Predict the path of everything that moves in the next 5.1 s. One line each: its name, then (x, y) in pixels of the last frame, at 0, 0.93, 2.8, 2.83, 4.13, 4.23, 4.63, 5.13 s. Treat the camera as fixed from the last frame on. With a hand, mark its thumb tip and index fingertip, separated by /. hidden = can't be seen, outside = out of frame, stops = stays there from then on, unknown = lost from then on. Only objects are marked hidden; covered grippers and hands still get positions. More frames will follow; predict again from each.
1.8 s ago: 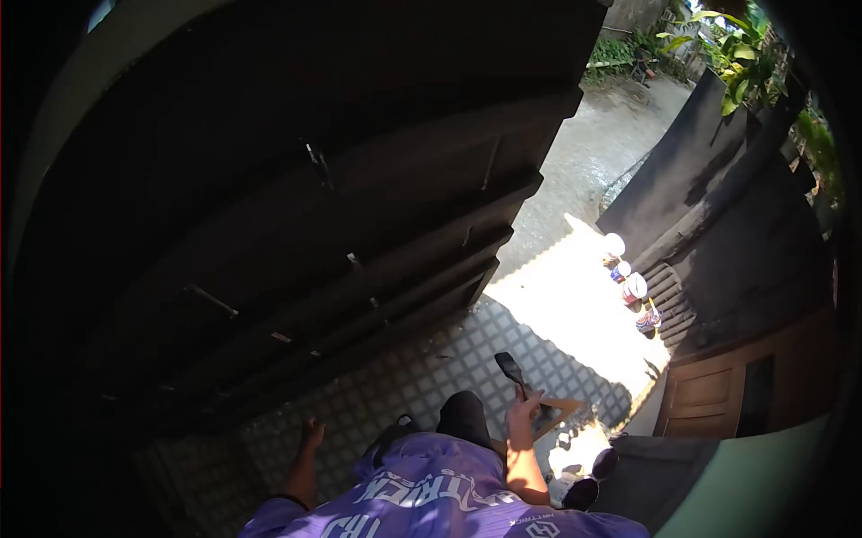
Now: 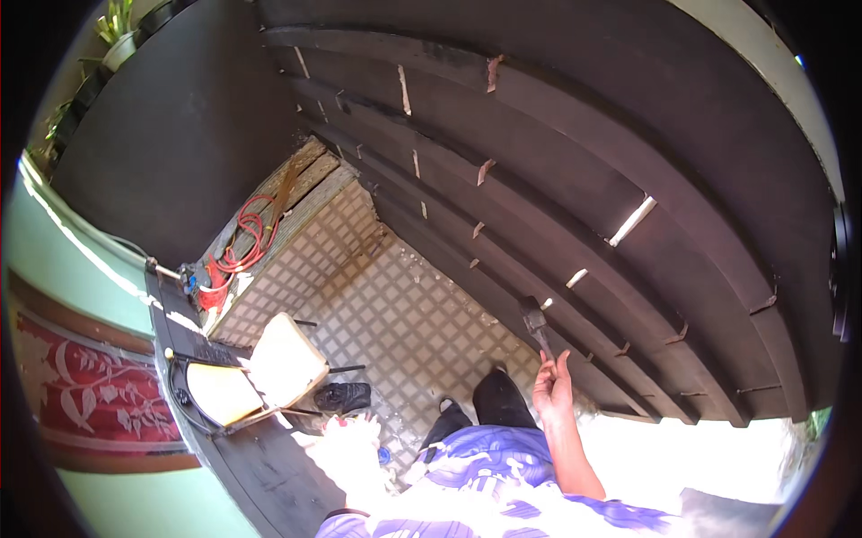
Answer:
paintbrush with black bristles: (537, 327) (512, 262) (594, 289) (590, 284) (351, 158) (343, 156) (347, 142) (315, 108)
left hand: (351, 410)/(357, 405) (354, 339)/(354, 336) (402, 217)/(407, 208) (403, 219)/(410, 210) (306, 273)/(302, 257) (298, 272)/(294, 257) (275, 263)/(267, 250) (235, 223)/(226, 217)
right hand: (568, 352)/(553, 352) (511, 289)/(522, 279) (620, 320)/(615, 309) (621, 314)/(615, 303) (357, 165)/(361, 158) (349, 162)/(351, 156) (351, 150)/(352, 142) (319, 115)/(319, 106)

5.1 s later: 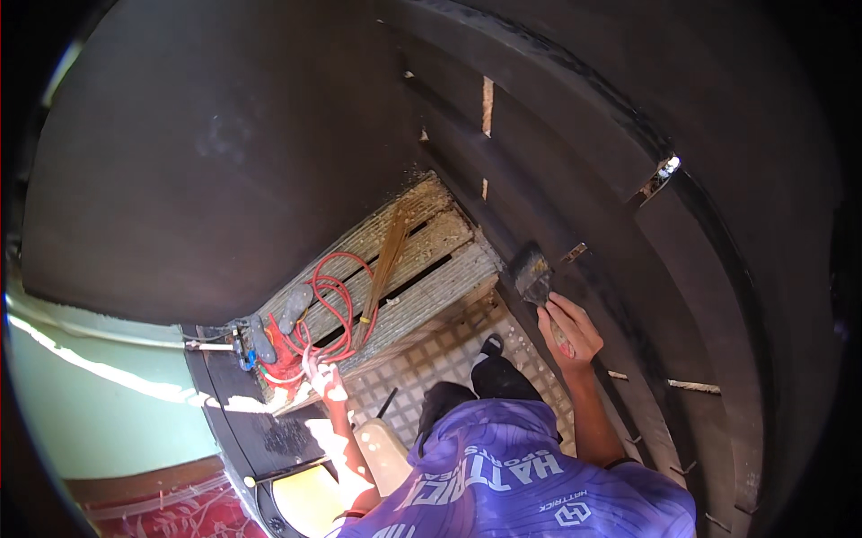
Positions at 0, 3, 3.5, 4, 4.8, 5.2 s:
paintbrush with black bristles: (539, 288) (579, 247) (674, 411) (530, 200) (540, 167) (620, 241)
right hand: (544, 311)/(553, 302) (547, 260)/(570, 252) (651, 406)/(668, 411) (513, 221)/(532, 209) (529, 192)/(542, 182) (598, 279)/(611, 263)

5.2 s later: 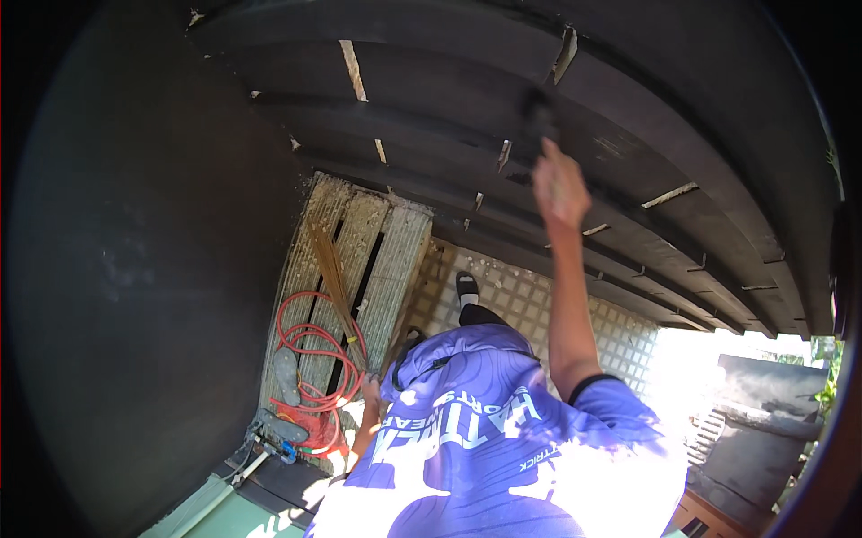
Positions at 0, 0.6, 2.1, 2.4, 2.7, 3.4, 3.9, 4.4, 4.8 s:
paintbrush with black bristles: (543, 121) (497, 123) (605, 154) (678, 201) (547, 137) (566, 171) (664, 232) (615, 155) (702, 248)
left hand: (376, 376)/(375, 371) (366, 353)/(366, 347) (366, 353)/(365, 345) (365, 334)/(363, 326) (379, 321)/(377, 311) (372, 332)/(371, 323) (368, 351)/(367, 344) (379, 324)/(379, 316) (377, 338)/(378, 331)
right hand: (542, 162)/(549, 142) (476, 155)/(476, 142) (605, 177)/(611, 166) (653, 213)/(666, 201) (543, 172)/(554, 152) (543, 202)/(560, 184) (656, 246)/(664, 240) (604, 175)/(620, 166) (700, 258)/(704, 255)

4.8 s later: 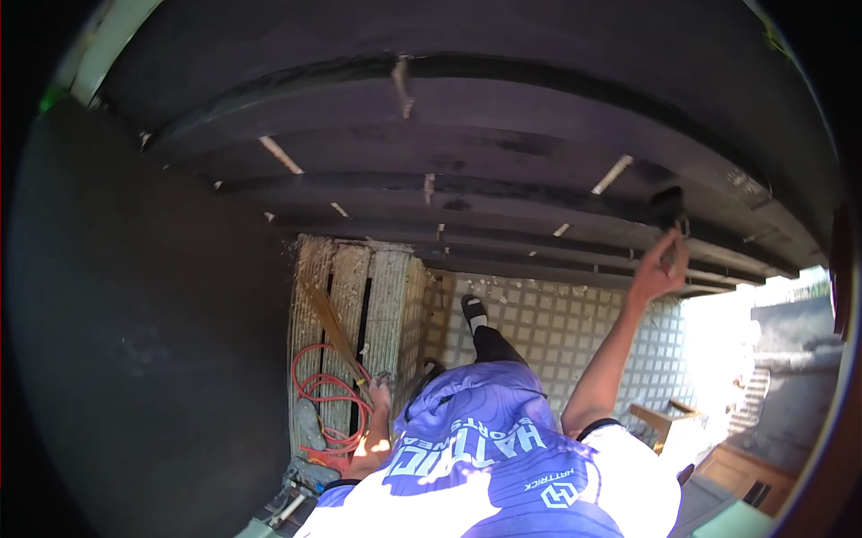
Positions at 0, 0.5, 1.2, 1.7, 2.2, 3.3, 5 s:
paintbrush with black bristles: (672, 219) (476, 175) (606, 210) (295, 176) (581, 196) (555, 168) (385, 169)
left hand: (384, 378)/(384, 372) (387, 391)/(384, 384) (390, 402)/(386, 398) (399, 413)/(390, 411) (397, 437)/(393, 435) (386, 409)/(382, 405) (386, 414)/(382, 409)
right hand: (672, 232)/(676, 226) (484, 201)/(478, 186) (605, 210)/(612, 199) (308, 190)/(299, 184) (566, 217)/(564, 196) (555, 200)/(551, 181) (360, 184)/(366, 177)

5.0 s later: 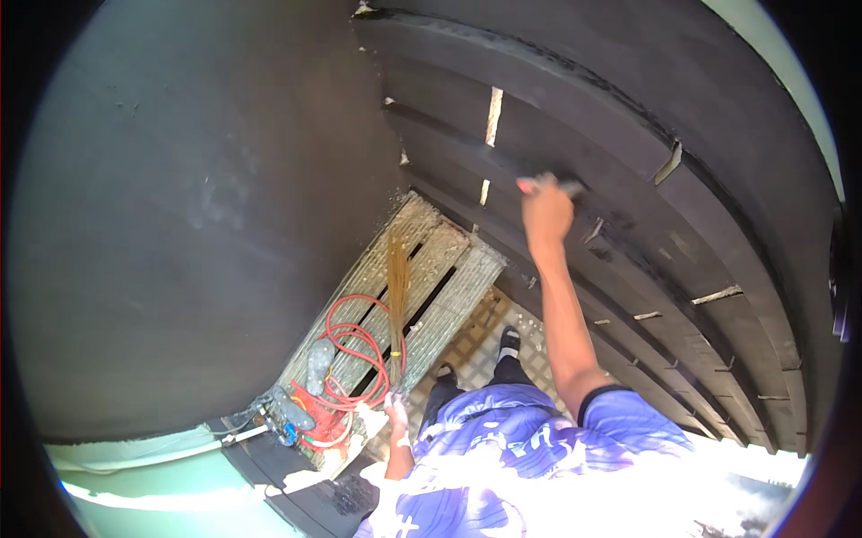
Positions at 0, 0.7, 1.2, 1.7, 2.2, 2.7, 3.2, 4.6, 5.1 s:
paintbrush with black bristles: (563, 188) (682, 305) (567, 184) (620, 187) (728, 310) (500, 114) (681, 261) (682, 298) (559, 194)
left hand: (398, 394)/(395, 388) (384, 439)/(382, 432) (400, 402)/(398, 395) (397, 403)/(395, 396) (406, 367)/(406, 359) (417, 390)/(414, 385) (406, 388)/(403, 383) (407, 391)/(405, 388) (393, 392)/(390, 387)
right hand: (535, 187)/(543, 185) (670, 315)/(673, 309) (574, 199)/(579, 195) (606, 210)/(605, 197) (717, 308)/(724, 302) (489, 130)/(491, 118) (679, 286)/(679, 273) (677, 317)/(677, 307) (542, 210)/(545, 206)

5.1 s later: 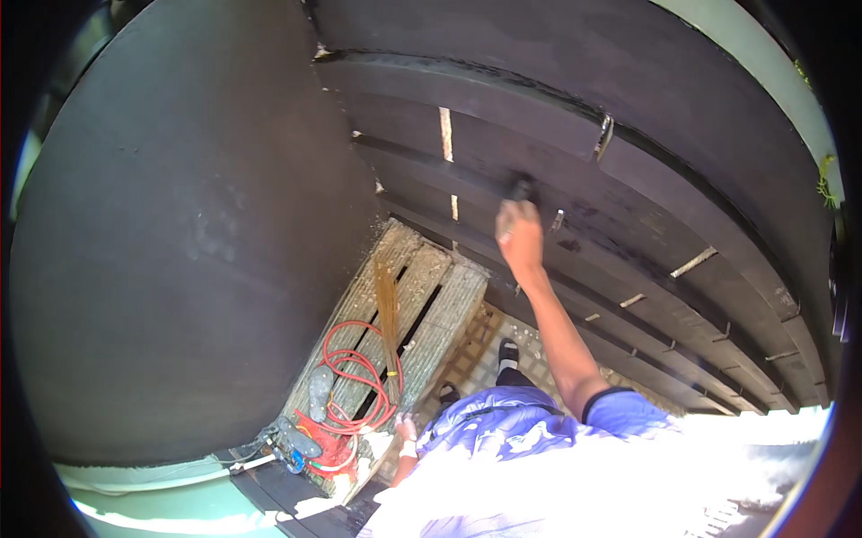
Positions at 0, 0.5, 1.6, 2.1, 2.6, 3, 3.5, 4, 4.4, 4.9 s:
paintbrush with black bristles: (519, 196) (544, 206) (452, 130) (665, 298) (607, 465) (605, 496) (581, 532) outside outside outside
left hand: (395, 411)/(391, 406) (391, 414)/(388, 410) (392, 417)/(389, 412) (387, 421)/(386, 415) (412, 374)/(415, 372) (536, 356)/(535, 353) (612, 375)/(613, 374) (691, 427)/(690, 426) (696, 479)/(693, 480) (677, 504)/(674, 505)
right hand: (505, 213)/(507, 209) (548, 228)/(544, 212) (453, 147)/(459, 137) (661, 308)/(664, 311) (618, 470)/(609, 468) (612, 501)/(604, 502) outside/(578, 536) outside outside outside

